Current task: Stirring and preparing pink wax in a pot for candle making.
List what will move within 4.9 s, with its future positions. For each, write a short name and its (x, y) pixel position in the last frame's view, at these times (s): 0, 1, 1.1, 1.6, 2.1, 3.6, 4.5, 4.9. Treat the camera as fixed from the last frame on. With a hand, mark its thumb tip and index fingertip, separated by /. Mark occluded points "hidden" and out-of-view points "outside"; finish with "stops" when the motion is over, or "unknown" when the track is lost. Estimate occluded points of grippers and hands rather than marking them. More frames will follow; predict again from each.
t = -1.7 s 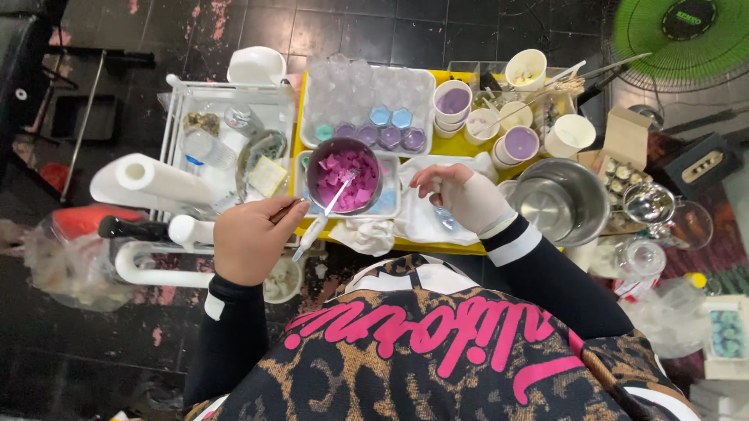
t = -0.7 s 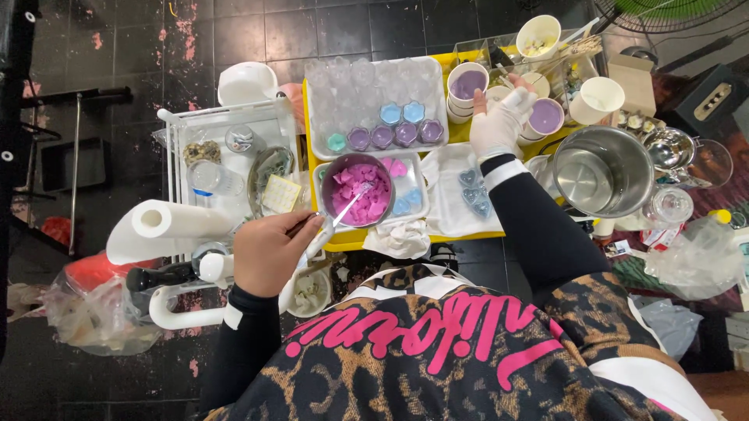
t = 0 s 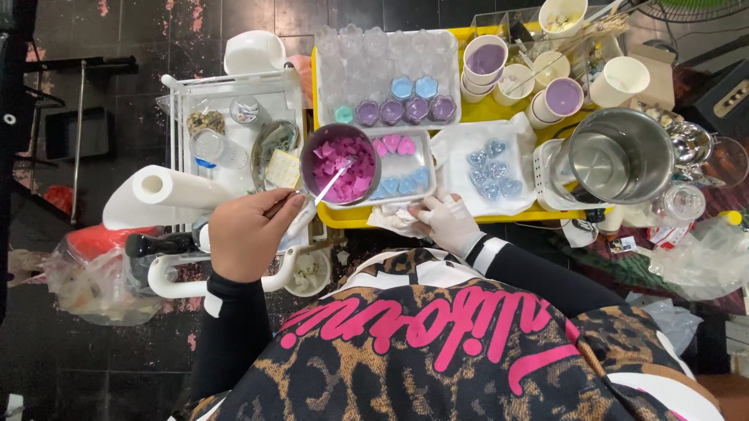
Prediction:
small saucepan of pink wax: (339, 165) (352, 172) (353, 172) (426, 165) (561, 145) (409, 153) (387, 168) (392, 168)
metal spoon: (330, 184) (338, 192) (341, 190) (412, 179) (543, 159) (403, 175) (380, 190) (385, 187)
left hand: (300, 197)/(293, 195) (310, 200)/(305, 198) (311, 199)/(306, 196) (380, 189)/(372, 181) (511, 163)/(498, 156) (382, 193)/(367, 190) (355, 207)/(344, 203) (359, 205)/(348, 201)
right hand: (416, 229)/(411, 211) (421, 202)/(420, 198) (440, 189)/(430, 178) (525, 182)/(526, 179) (610, 171)/(603, 161) (416, 218)/(427, 201) (431, 219)/(434, 206) (434, 206)/(429, 202)

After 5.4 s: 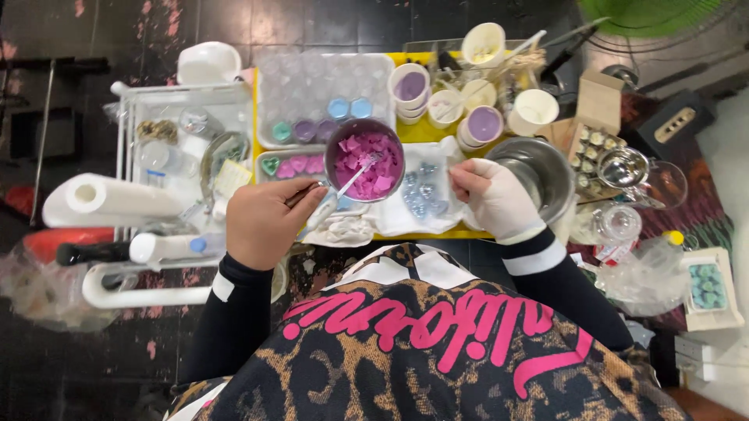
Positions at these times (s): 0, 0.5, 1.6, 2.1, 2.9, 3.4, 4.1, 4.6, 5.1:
small saucepan of pink wax: (364, 160) (473, 160) (505, 175) (504, 185) (495, 186) (497, 177) (506, 167) (530, 174) (530, 174)
metal spoon: (351, 180) (461, 173) (490, 187) (490, 195) (480, 194) (481, 183) (488, 170) (501, 179) (501, 179)
left hand: (323, 190)/(314, 182) (424, 179)/(413, 171) (462, 187)/(454, 180) (465, 192)/(455, 187) (451, 192)/(445, 186) (454, 177)/(449, 172) (456, 166)/(455, 156) (431, 153)/(430, 126) (336, 240)/(334, 222)
right hand: (458, 171)/(455, 174) (550, 179)/(545, 187) (537, 201)/(552, 171) (544, 207)/(555, 183) (536, 209)/(544, 187) (529, 210)/(538, 193) (524, 208)/(538, 190) (500, 226)/(510, 210) (367, 248)/(361, 221)

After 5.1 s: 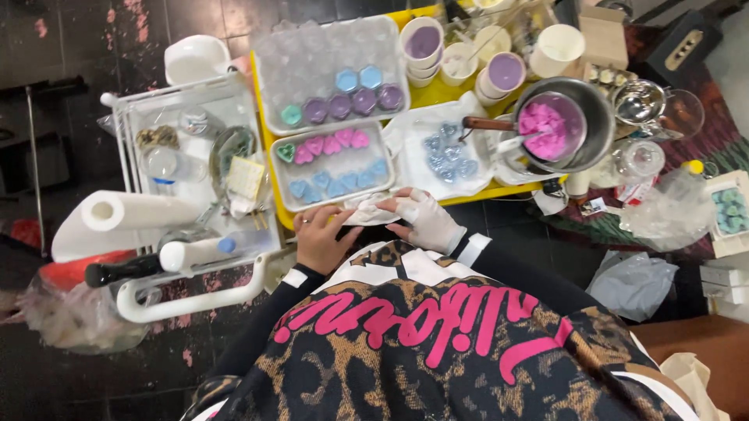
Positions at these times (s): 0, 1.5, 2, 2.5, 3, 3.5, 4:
small saucepan of pink wax: (550, 126) (550, 126) (550, 126) (550, 126) (526, 138) (511, 141) (506, 136)
metal spoon: (522, 139) (522, 139) (522, 139) (522, 139) (548, 125) (559, 130) (537, 120)
left hand: (358, 229)/(352, 212) (339, 218)/(339, 212) (352, 220)/(343, 192) (421, 138)/(419, 117) (476, 143)/(469, 118) (472, 152)/(457, 144) (470, 142)/(457, 142)
right hand: (391, 230)/(378, 205) (387, 215)/(384, 209) (471, 174)/(483, 173) (499, 162)/(498, 144) (556, 123)/(561, 120) (590, 138)/(582, 132) (555, 121)/(553, 114)

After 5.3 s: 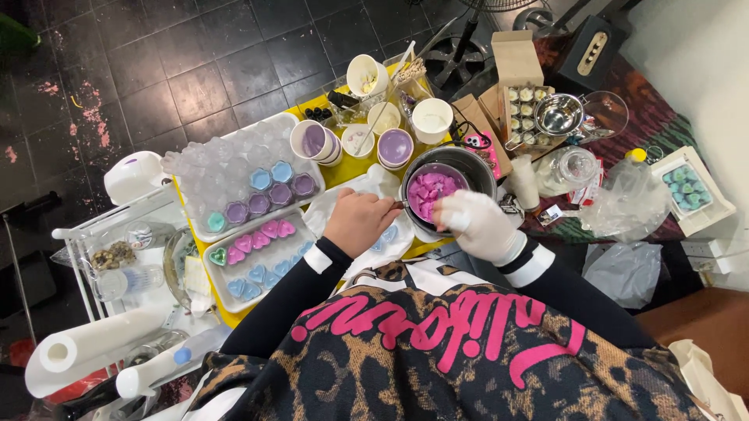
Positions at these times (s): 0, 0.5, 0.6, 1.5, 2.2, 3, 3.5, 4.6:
metal spoon: (432, 206) (446, 191) (443, 196) (449, 189) (453, 180) (456, 198) (466, 198) (442, 211)
right hand: (451, 226)/(436, 219) (465, 194)/(455, 192) (459, 192)/(450, 191) (450, 181)/(455, 182) (473, 174)/(468, 178) (458, 181)/(464, 180) (492, 178)/(483, 190) (444, 204)/(447, 204)

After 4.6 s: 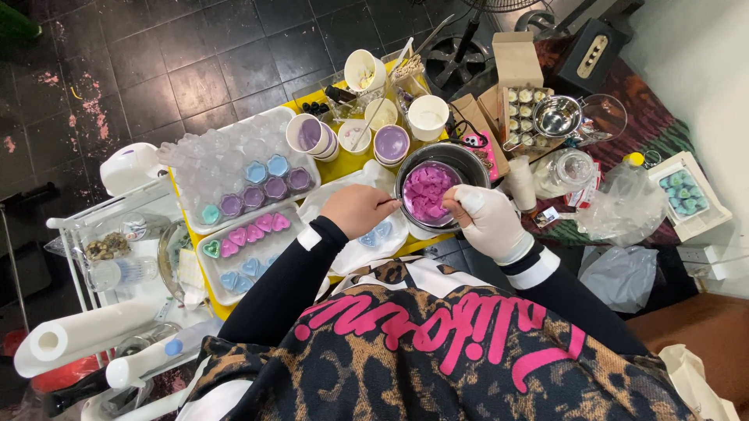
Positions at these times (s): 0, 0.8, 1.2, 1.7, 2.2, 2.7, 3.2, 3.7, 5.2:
metal spoon: (441, 209) (450, 215) (438, 205) (456, 191) (466, 188) (468, 186) (459, 193) (457, 206) (459, 204)
right hand: (443, 202)/(447, 203) (463, 211)/(456, 208) (444, 212)/(442, 207) (470, 177)/(466, 184) (486, 155)/(478, 172) (496, 152)/(483, 171) (483, 180)/(467, 188) (475, 200)/(467, 205) (486, 200)/(479, 206)

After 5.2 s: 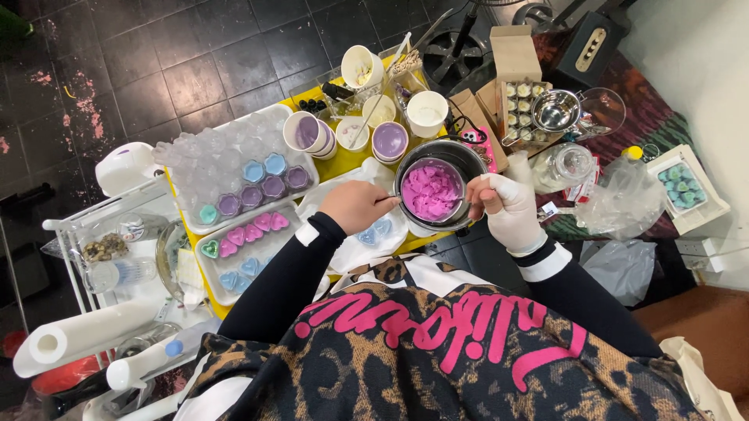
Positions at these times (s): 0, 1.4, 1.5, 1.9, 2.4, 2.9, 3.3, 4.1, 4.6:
metal spoon: (458, 200) (464, 198) (465, 198) (469, 197) (472, 195) (455, 220) (455, 211) (458, 205) (447, 211)
right hand: (484, 196)/(477, 202) (493, 188)/(485, 199) (499, 192)/(489, 200) (517, 187)/(499, 195) (507, 169)/(491, 182) (477, 215)/(468, 217) (487, 202)/(473, 207) (480, 182)/(470, 192) (453, 200)/(452, 204)

